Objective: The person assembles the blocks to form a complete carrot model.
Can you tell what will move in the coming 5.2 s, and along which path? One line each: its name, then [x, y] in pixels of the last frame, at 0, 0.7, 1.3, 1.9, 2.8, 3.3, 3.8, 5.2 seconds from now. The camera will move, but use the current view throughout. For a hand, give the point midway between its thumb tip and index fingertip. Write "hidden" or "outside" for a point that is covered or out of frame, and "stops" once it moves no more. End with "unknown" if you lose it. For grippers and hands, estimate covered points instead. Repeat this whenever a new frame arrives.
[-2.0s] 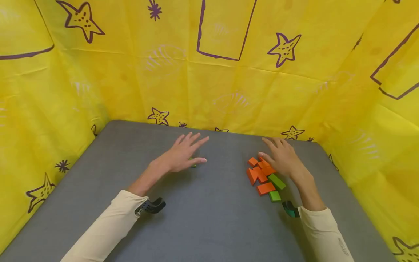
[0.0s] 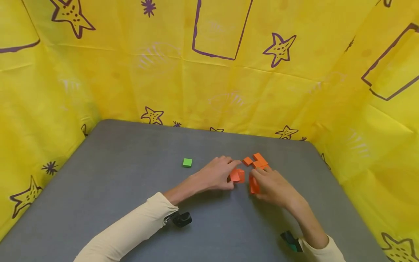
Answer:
orange rectangular block: [235, 175] [203, 188] [203, 192] [202, 192] [200, 194] stops
orange rectangular block: [253, 185] [221, 190] [211, 192] stops
orange rectangular block: [266, 168] [266, 168] [266, 168] [266, 168] [266, 168] [266, 168] [260, 170] [245, 169]
left hand: [235, 174] [202, 187] [202, 192] [202, 191] [202, 200] [202, 207] stops
right hand: [252, 190] [218, 194] [205, 197] [202, 195] [232, 174] [256, 164] [259, 173] [243, 174]

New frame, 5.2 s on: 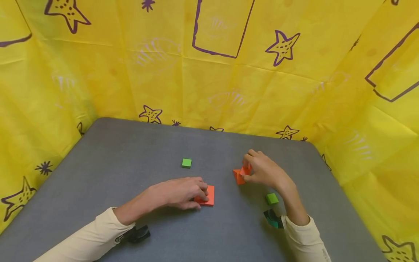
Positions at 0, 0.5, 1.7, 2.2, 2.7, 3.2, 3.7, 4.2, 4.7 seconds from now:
orange rectangular block: [200, 199] [200, 199] [204, 198] [206, 194] stops
orange rectangular block: [210, 195] [210, 195] [212, 193] [214, 188] stops
orange rectangular block: [246, 171] [224, 187] [220, 192] [222, 188] stops
left hand: [200, 209] [201, 208] [203, 203] [208, 198] [208, 197] [207, 197] [205, 197] stops
right hand: [244, 175] [223, 193] [217, 198] [216, 192] [215, 193] [214, 194] [214, 192] [229, 173] [250, 162]

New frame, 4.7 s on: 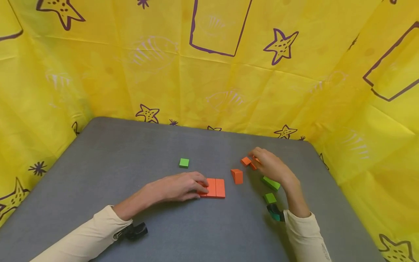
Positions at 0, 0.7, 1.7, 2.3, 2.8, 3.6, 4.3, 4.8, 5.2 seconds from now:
small orange square block: [246, 161] [244, 165] [227, 180] [209, 206] [206, 202] stops
small orange square block: [254, 165] [254, 165] [254, 165] [254, 165] [254, 165] [254, 165] [254, 169] [253, 173] [250, 180]
right hand: [248, 162] [239, 169] [224, 185] [209, 207] [206, 205] [203, 204] [253, 177] [252, 179] [251, 183]

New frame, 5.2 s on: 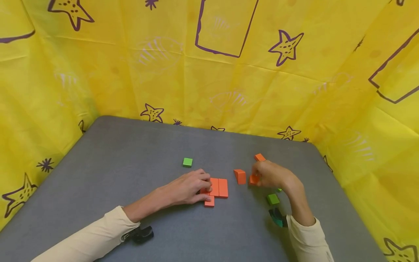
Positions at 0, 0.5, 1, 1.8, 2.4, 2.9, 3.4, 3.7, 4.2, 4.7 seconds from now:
small orange square block: [254, 180] [223, 201] [219, 200] stops
orange rectangular block: [261, 158] [261, 158] [261, 158] [261, 158] [262, 161] [261, 161] [262, 157] [253, 162] [220, 207] [214, 211]
right hand: [254, 183] [224, 205] [218, 205] [231, 186] [261, 164] [259, 167] [265, 164] [257, 169] [228, 207] [216, 217]

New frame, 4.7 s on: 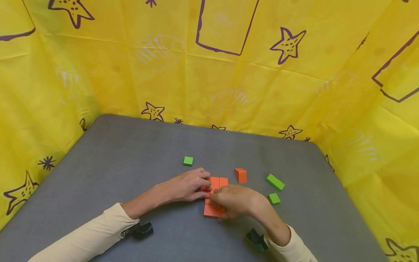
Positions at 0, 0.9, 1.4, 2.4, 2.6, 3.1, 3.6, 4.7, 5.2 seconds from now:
orange triangular block: [241, 175] [241, 173] [241, 172] [227, 200] [217, 216] [213, 219] stops
green rectangular block: [276, 182] [276, 182] [276, 182] [276, 182] [276, 182] [276, 182] [276, 182] [272, 179] [235, 163]
right hand: [217, 216] [229, 181] [244, 175] [230, 205] [220, 221] [213, 225] [212, 225] [276, 187] [236, 168]

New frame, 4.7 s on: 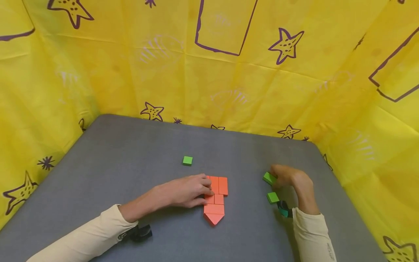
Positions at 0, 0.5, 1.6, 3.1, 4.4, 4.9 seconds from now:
green rectangular block: [270, 178] [234, 163] [213, 172] stops
small green square block: [273, 197] [273, 197] [273, 197] [273, 195] [226, 167] [224, 167]
right hand: [275, 186] [235, 167] [215, 175] [267, 200] [222, 171] [220, 172]

